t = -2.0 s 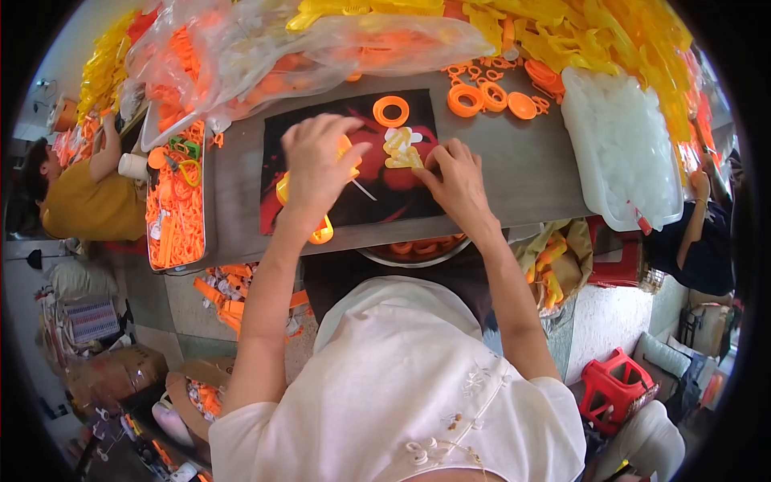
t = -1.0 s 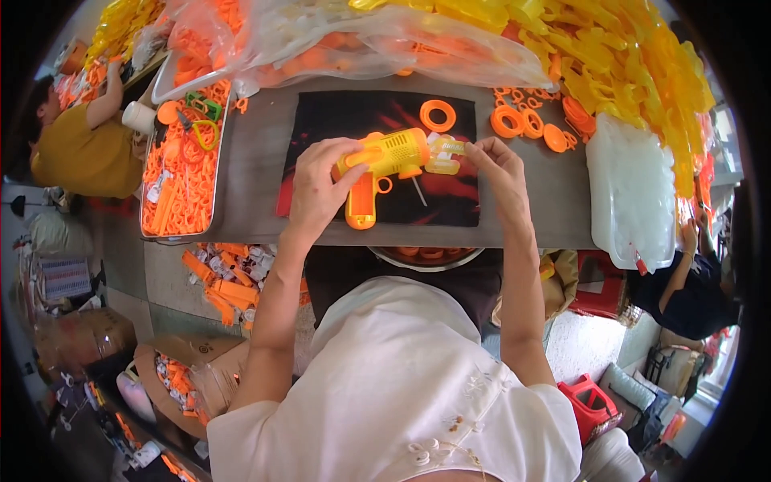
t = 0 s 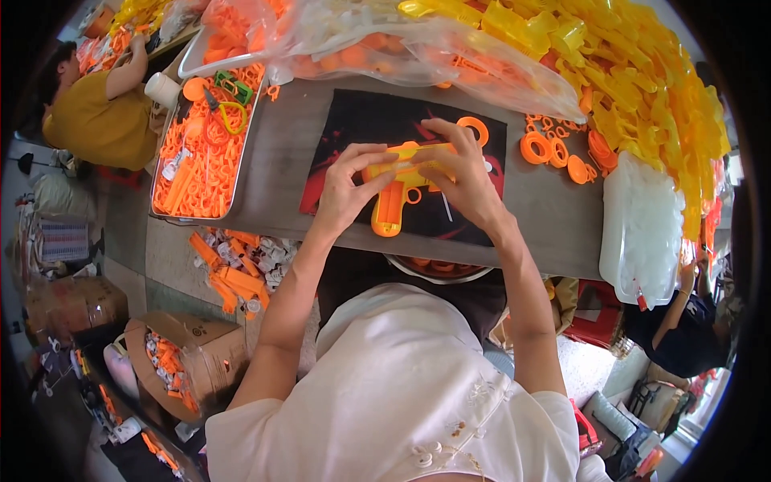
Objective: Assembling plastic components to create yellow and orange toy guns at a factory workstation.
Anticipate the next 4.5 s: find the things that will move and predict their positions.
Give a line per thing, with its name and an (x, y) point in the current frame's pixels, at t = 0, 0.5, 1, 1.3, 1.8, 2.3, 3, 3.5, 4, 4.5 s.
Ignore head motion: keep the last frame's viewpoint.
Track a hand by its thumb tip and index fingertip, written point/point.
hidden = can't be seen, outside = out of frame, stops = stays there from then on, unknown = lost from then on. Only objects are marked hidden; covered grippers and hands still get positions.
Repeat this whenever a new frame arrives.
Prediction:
yellow and orange toy gun: (404, 172) (402, 175) (404, 174) (410, 175) (370, 163) (387, 180) (402, 175) (414, 177) (394, 173) (389, 178)
orange oval insert: hidden hidden hidden hidden hidden hidden (569, 148) (497, 144) (388, 147) (380, 152)
left hand: (391, 178)/(393, 156) (392, 180)/(394, 157) (390, 186)/(399, 169) (391, 185)/(403, 170) (367, 185)/(341, 135) (368, 197)/(372, 144) (385, 193)/(395, 142) (420, 145)/(418, 118) (374, 145)/(380, 137) (391, 165)/(384, 149)
right hand: (425, 171)/(422, 155) (425, 174)/(406, 152) (414, 162)/(413, 138) (408, 166)/(407, 145) (387, 194)/(386, 150) (583, 169)/(585, 163) (564, 150)/(571, 150) (504, 147)/(509, 143) (405, 151)/(410, 146) (399, 151)/(406, 152)

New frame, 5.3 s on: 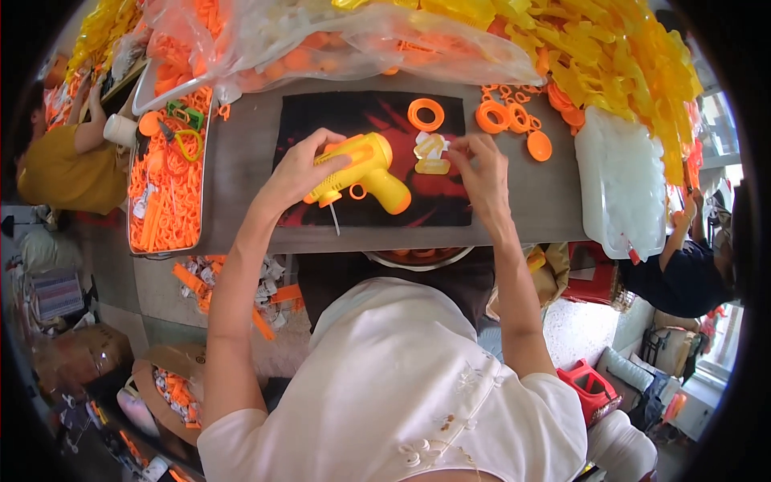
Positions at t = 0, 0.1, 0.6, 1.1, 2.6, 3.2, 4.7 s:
yellow and orange toy gun: (357, 166) (352, 168) (354, 166) (363, 164) (366, 165) (353, 187) hidden
translucent yellow oval cover: (432, 166) (432, 166) (436, 166) (454, 146) (350, 159) (350, 175) hidden
left hand: (348, 161)/(341, 147) (346, 160)/(341, 147) (349, 159)/(341, 139) (352, 165)/(347, 151) (355, 167)/(352, 149) (325, 182)/(328, 160) (444, 235)/(459, 228)
right hand: (447, 154)/(451, 144) (455, 163)/(457, 154) (432, 158)/(431, 151) (467, 144)/(470, 143) (380, 145)/(375, 129) (354, 201)/(366, 155) (501, 285)/(505, 278)

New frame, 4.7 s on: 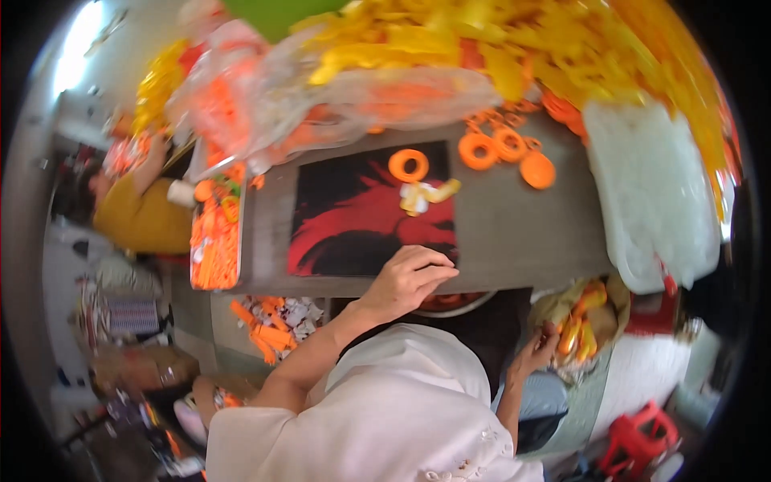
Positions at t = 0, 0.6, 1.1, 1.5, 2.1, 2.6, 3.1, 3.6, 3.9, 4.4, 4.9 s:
yellow gun shell half: hidden hidden hidden (338, 58) (365, 47) (368, 209) (388, 207) (393, 205) (391, 212) (391, 212) (381, 210)
white motor pump with tube: (204, 245) (204, 245) (204, 245) (204, 245) (204, 245) (204, 245) (214, 242) (180, 241) (151, 248) (357, 251) (415, 243)
orange battery holder: (210, 261) (210, 261) (210, 261) (210, 261) (210, 261) (210, 261) (199, 256) (182, 248) (166, 240) (378, 287) (480, 242)
left hand: (442, 280)/(454, 272) (278, 256)/(278, 248) (303, 228)/(302, 220) (264, 229)/(265, 222) (357, 61)/(335, 40) (351, 235)/(324, 211) (219, 244)/(207, 244) (189, 243)/(174, 239) (170, 250)/(142, 242) (342, 243)/(321, 212) (362, 210)/(346, 192)
right hand: (539, 330)/(545, 323) (492, 220)/(490, 214) (493, 215)/(488, 211) (485, 225)/(481, 220) (479, 221)/(475, 214) (434, 225)/(425, 211) (405, 229)/(397, 212) (397, 226)/(387, 215) (292, 215)/(275, 194) (424, 194)/(397, 206) (390, 217)/(395, 218)

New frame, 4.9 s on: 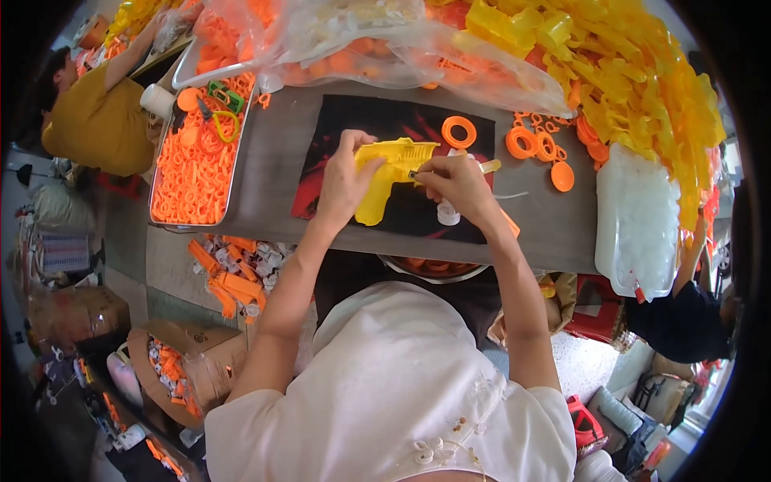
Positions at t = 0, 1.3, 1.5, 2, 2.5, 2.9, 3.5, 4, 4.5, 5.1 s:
yellow gun shell half: (390, 165) (390, 155) (388, 156) (405, 155) (388, 154) (388, 154) (388, 154) (377, 151) (368, 149) (379, 152)
white motor pump with tube: (448, 210) (403, 197) (403, 197) (403, 197) (395, 195) (391, 197) (403, 194) stops
orange battery holder: (507, 223) (498, 213) (459, 199) (469, 205) (468, 177) (405, 170) (371, 170) (373, 165) stops
left hand: (386, 162)/(371, 139) (378, 161)/(371, 144) (392, 170)/(383, 165) (407, 161)/(398, 149) (424, 195)/(426, 186) (367, 188)/(361, 168) (372, 194)/(374, 173) (376, 189)/(379, 167) (376, 190)/(379, 167) (370, 182)/(371, 158)
right hand: (422, 177)/(422, 178) (394, 170)/(410, 167) (452, 180)/(463, 163) (482, 228)/(497, 207) (480, 196)/(486, 185) (406, 207)/(408, 177) (405, 198)/(429, 185) (408, 156)/(405, 143) (396, 151)/(387, 140) (403, 158)/(396, 145)

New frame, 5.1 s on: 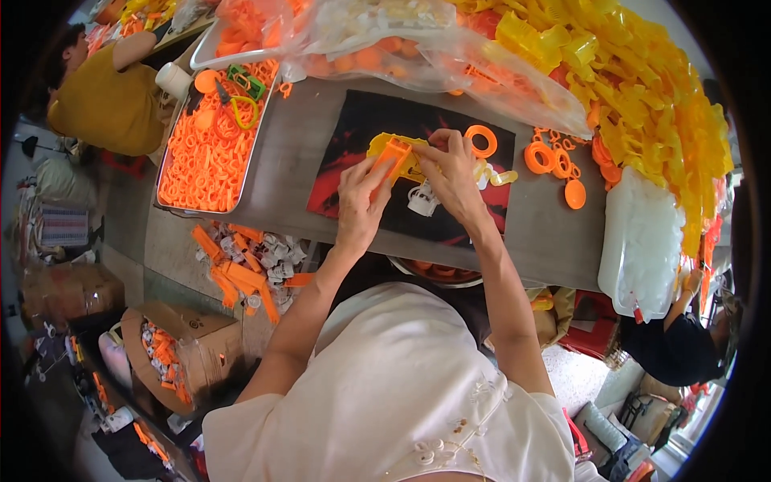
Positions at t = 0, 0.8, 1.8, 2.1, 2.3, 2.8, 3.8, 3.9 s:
yellow gun shell half: (404, 155) (405, 158) (407, 158) (408, 158) (409, 157) (406, 164) (415, 173) (417, 172)
white motor pump with tube: (423, 200) (423, 200) (423, 200) (423, 200) (423, 200) (423, 200) (438, 169) (438, 165)
left hand: (386, 184)/(391, 160) (384, 188)/(392, 165) (385, 183)/(395, 160) (385, 180)/(390, 161) (387, 180)/(393, 161) (390, 159)/(396, 147) (413, 177)/(412, 171) (412, 177)/(412, 169)
right hand: (422, 163)/(415, 148) (425, 160)/(415, 146) (422, 160)/(411, 146) (420, 161)/(412, 144) (420, 161)/(412, 143) (419, 163)/(410, 147) (447, 155)/(450, 156) (449, 152)/(449, 163)

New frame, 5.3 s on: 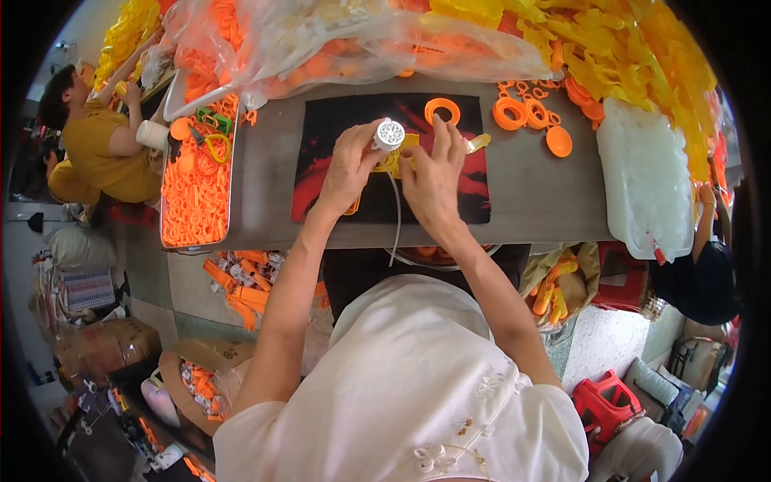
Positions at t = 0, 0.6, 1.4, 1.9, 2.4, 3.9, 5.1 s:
yellow gun shell half: (392, 160) (398, 155) (397, 159) (395, 158) (384, 155) (373, 168) (369, 157)
white motor pump with tube: (388, 135) (394, 135) (393, 134) (392, 136) (373, 129) (381, 154) (383, 146)
orange battery holder: (353, 204) (354, 204) (354, 205) (353, 204) (341, 195) (343, 210) (349, 177)
small orange ring trigger: hidden hidden hidden hidden hidden (526, 127) (432, 193)
left hand: (386, 153)/(382, 124) (388, 151)/(386, 121) (389, 150)/(385, 122) (386, 152)/(384, 124) (370, 148)/(370, 116) (369, 169)/(374, 140) (363, 170)/(348, 160)
right hand: (405, 162)/(408, 155) (394, 169)/(394, 159) (392, 171)/(392, 152) (387, 187)/(389, 154) (393, 179)/(402, 111) (515, 134)/(518, 124) (434, 207)/(436, 199)

